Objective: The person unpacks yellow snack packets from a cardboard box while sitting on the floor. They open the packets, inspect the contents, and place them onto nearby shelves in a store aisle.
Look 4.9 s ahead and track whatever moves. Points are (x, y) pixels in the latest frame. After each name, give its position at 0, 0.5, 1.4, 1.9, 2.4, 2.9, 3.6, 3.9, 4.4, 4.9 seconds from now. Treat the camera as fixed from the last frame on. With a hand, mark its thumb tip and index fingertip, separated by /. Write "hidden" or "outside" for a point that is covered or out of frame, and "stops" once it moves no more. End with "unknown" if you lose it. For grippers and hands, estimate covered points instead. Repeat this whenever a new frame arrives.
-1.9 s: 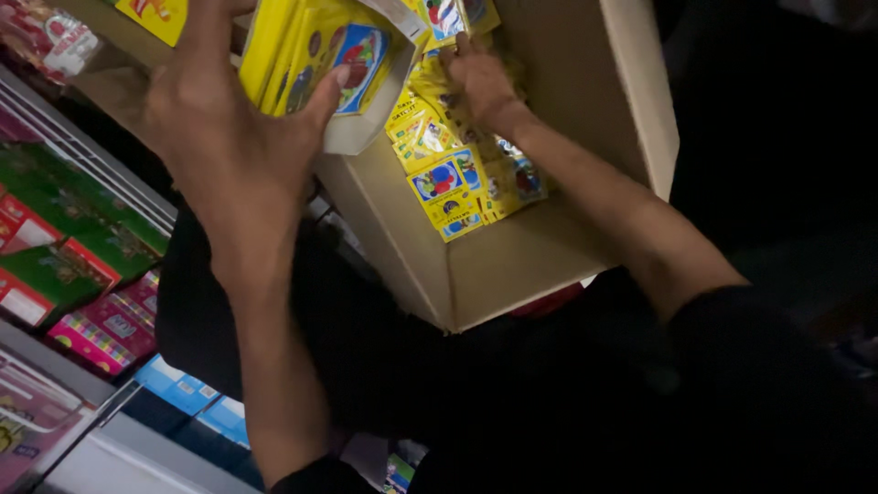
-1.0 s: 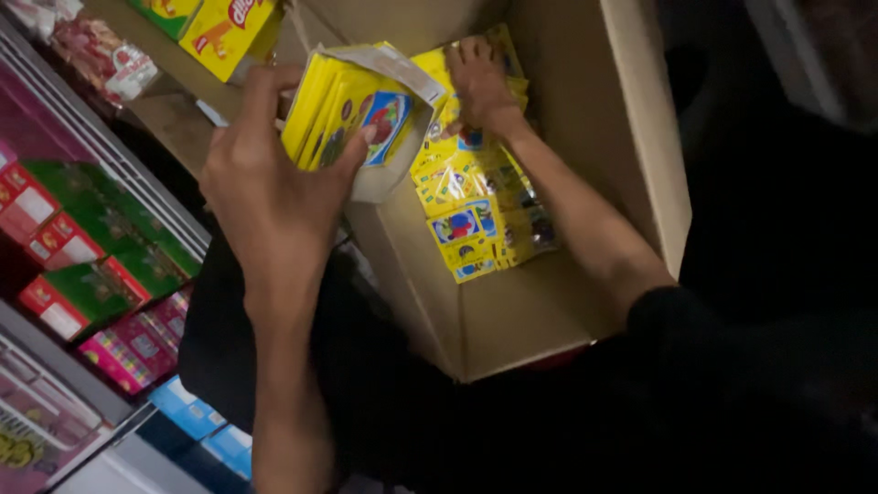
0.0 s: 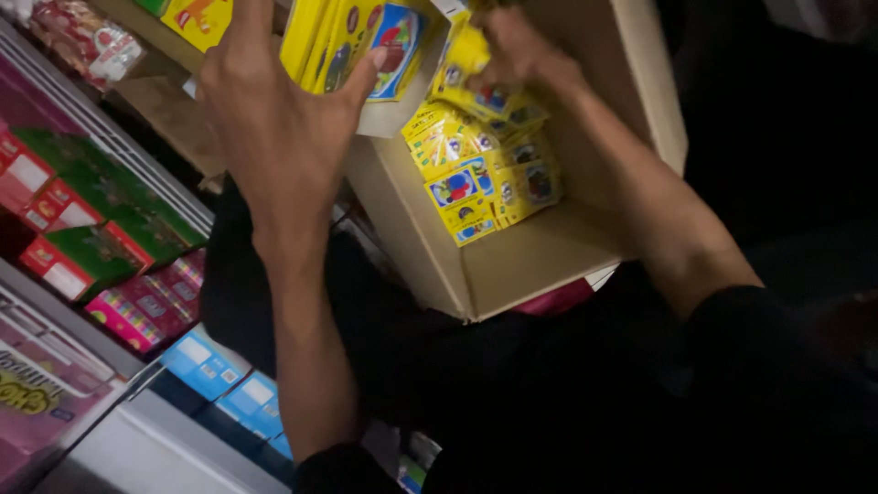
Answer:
yellow display carton of sachets: (364, 55) (364, 55) (670, 337) (741, 191) outside hidden hidden hidden outside outside
loose yellow sachet strip: (473, 75) (471, 136) hidden hidden hidden hidden hidden hidden hidden hidden
left hand: (385, 47)/outside (387, 56)/outside (649, 362)/(650, 237) (647, 325)/(627, 124) (680, 44)/outside unknown
right hand: (469, 87)/(465, 45) (468, 145)/(485, 74) (612, 384)/(777, 322) (628, 271)/outside (813, 83)/outside outside outside outside outside outside

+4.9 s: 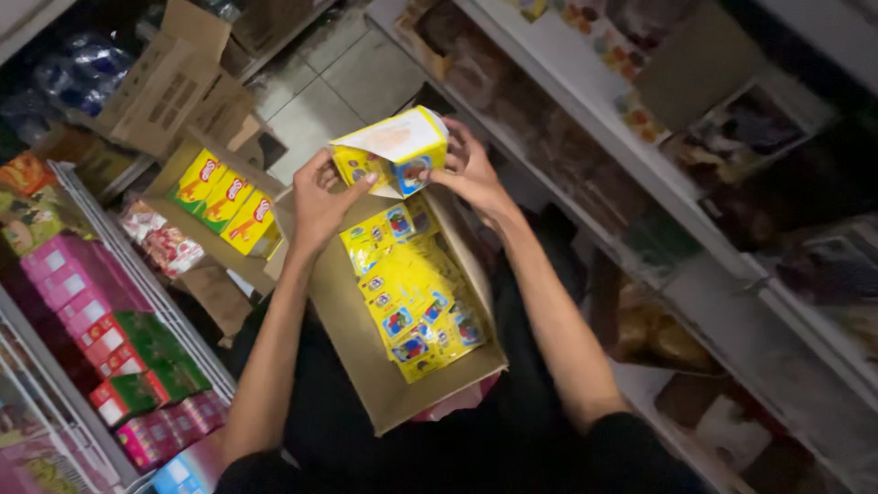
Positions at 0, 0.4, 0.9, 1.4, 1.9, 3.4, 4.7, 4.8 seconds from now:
yellow display carton of sachets: (391, 154) (382, 191) (363, 223) (358, 225) (384, 217) (392, 215) (404, 223) (407, 230)
left hand: (373, 181)/(360, 158) (358, 198)/(377, 181) (339, 218)/(353, 200) (335, 220)/(349, 202) (353, 215)/(372, 204) (374, 200)/(400, 196) (363, 199)/(390, 197) (364, 198)/(389, 199)
right hand: (426, 174)/(435, 126) (401, 223)/(404, 162) (391, 255)/(385, 209) (385, 255)/(377, 206) (409, 197)/(410, 184) (418, 191)/(409, 185) (456, 222)/(448, 218) (457, 225)/(450, 219)

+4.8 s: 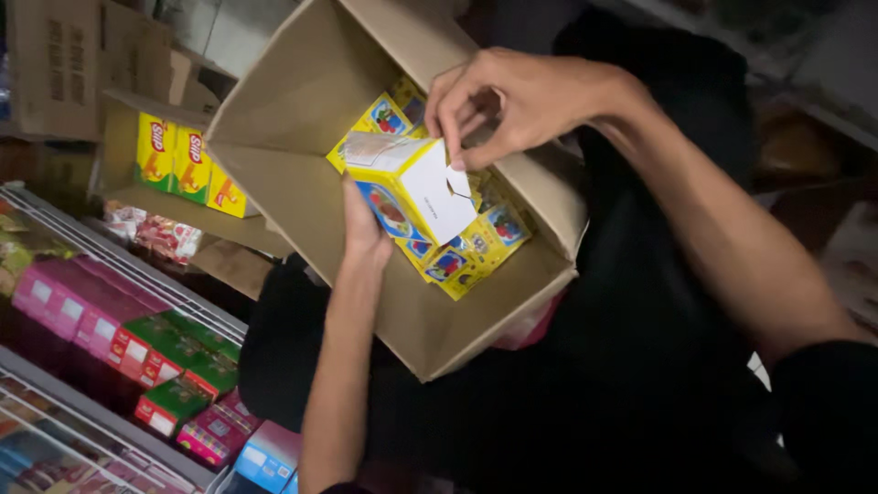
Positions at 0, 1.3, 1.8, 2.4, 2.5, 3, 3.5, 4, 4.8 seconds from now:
yellow display carton of sachets: (409, 187) (386, 175) (385, 168) (374, 154) (377, 162) (382, 148) (438, 138) (443, 142) (427, 156)
left hand: (346, 161)/(376, 149) (333, 160)/(360, 142) (327, 158)/(350, 140) (320, 153)/(354, 122) (321, 152)/(355, 125) (339, 150)/(363, 128) (391, 119)/(416, 105) (395, 114)/(421, 104) (368, 116)/(394, 107)
right hand: (467, 167)/(455, 164) (439, 169)/(441, 134) (429, 158)/(418, 125) (409, 146)/(392, 99) (405, 141)/(393, 98) (408, 125)/(395, 95) (484, 126)/(456, 89) (486, 128)/(475, 104) (488, 141)/(468, 128)

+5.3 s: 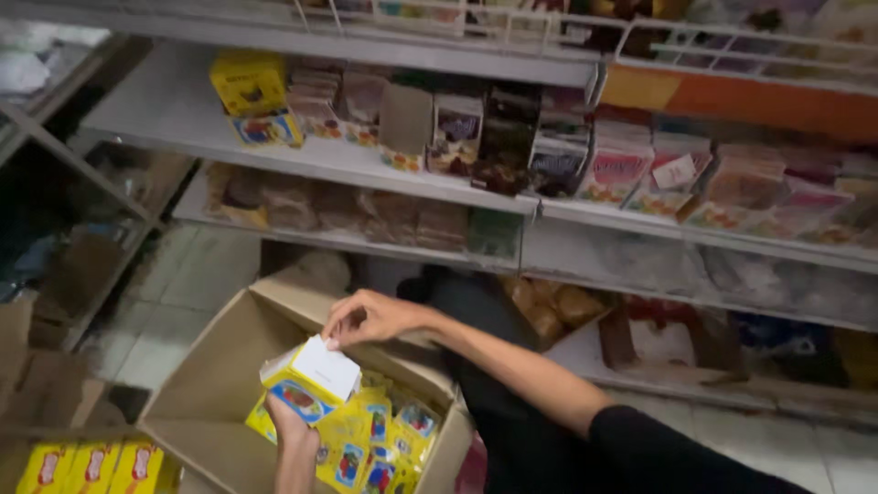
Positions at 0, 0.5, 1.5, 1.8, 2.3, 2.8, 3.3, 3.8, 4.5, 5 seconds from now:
yellow display carton of sachets: (311, 380) (320, 378) (294, 397) (298, 385) (283, 393) (286, 428) (284, 429) (258, 445) (243, 436) (240, 432)
left hand: (272, 388)/(293, 377) (288, 374)/(308, 362) (283, 417)/(295, 399) (283, 404)/(296, 386) (273, 423)/(281, 402) (264, 427)/(264, 425) (253, 429)/(251, 429) (236, 446)/(218, 446) (238, 456)/(229, 451) (240, 459)/(230, 454)
right hand: (338, 354)/(329, 349) (337, 343)/(343, 328) (305, 394)/(290, 352) (301, 369)/(300, 326) (318, 404)/(298, 357) (319, 434)/(294, 400) (324, 441)/(301, 419) (303, 451)/(287, 433) (311, 442)/(291, 406) (308, 439)/(308, 410)

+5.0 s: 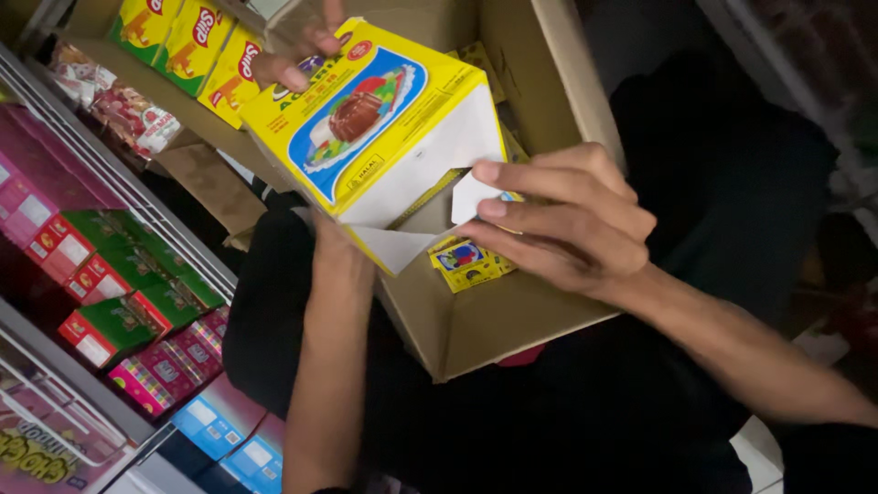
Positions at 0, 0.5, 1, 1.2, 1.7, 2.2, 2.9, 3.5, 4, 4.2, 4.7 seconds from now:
yellow display carton of sachets: (373, 137) (379, 130) (352, 154) (352, 152) (340, 141) (348, 135) (340, 145) (336, 125) (346, 136) (346, 133) (343, 128)
left hand: (360, 154)/(349, 137) (374, 142)/(361, 123) (331, 147)/(300, 122) (292, 128)/(287, 110) (322, 102)/(288, 114) (319, 99)/(290, 108) (318, 123)/(291, 115) (274, 104)/(277, 68) (310, 131)/(284, 122) (315, 123)/(285, 122) (297, 119)/(286, 112)
right hand: (469, 229)/(498, 203) (453, 213)/(470, 167) (437, 179)/(425, 121) (433, 166)/(427, 119) (439, 153)/(435, 144) (452, 156)/(432, 146) (444, 175)/(430, 169) (443, 146)/(419, 139) (439, 150)/(410, 137) (439, 151)/(412, 130) (433, 145)/(431, 135)

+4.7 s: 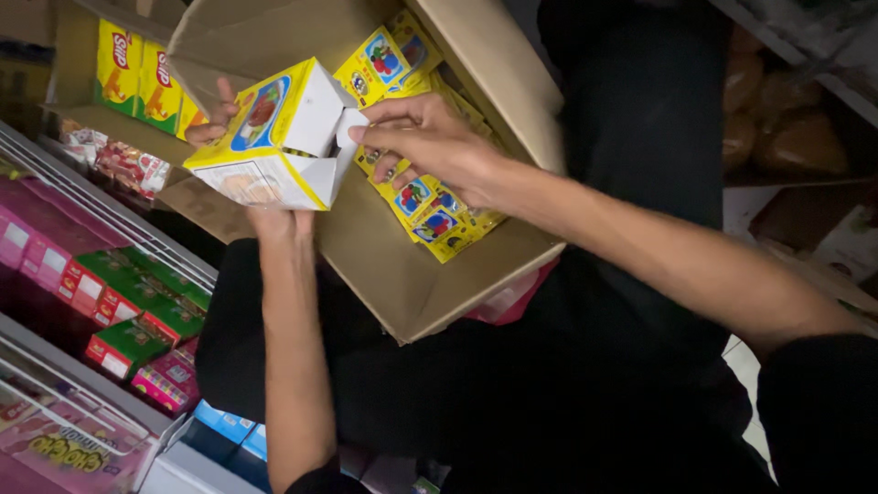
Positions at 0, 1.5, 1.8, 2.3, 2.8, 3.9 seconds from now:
yellow display carton of sachets: (274, 134) (381, 136) (361, 139) (341, 144) (344, 143) (350, 141)
left hand: (232, 132)/(222, 127) (348, 156)/(310, 124) (313, 166)/(268, 125) (366, 168)/(310, 107) (367, 156)/(311, 106) (386, 152)/(309, 122)
right hand: (355, 140)/(361, 131) (403, 109)/(399, 108) (402, 100)/(394, 62) (352, 148)/(324, 95) (367, 112)/(351, 85) (380, 95)/(376, 86)

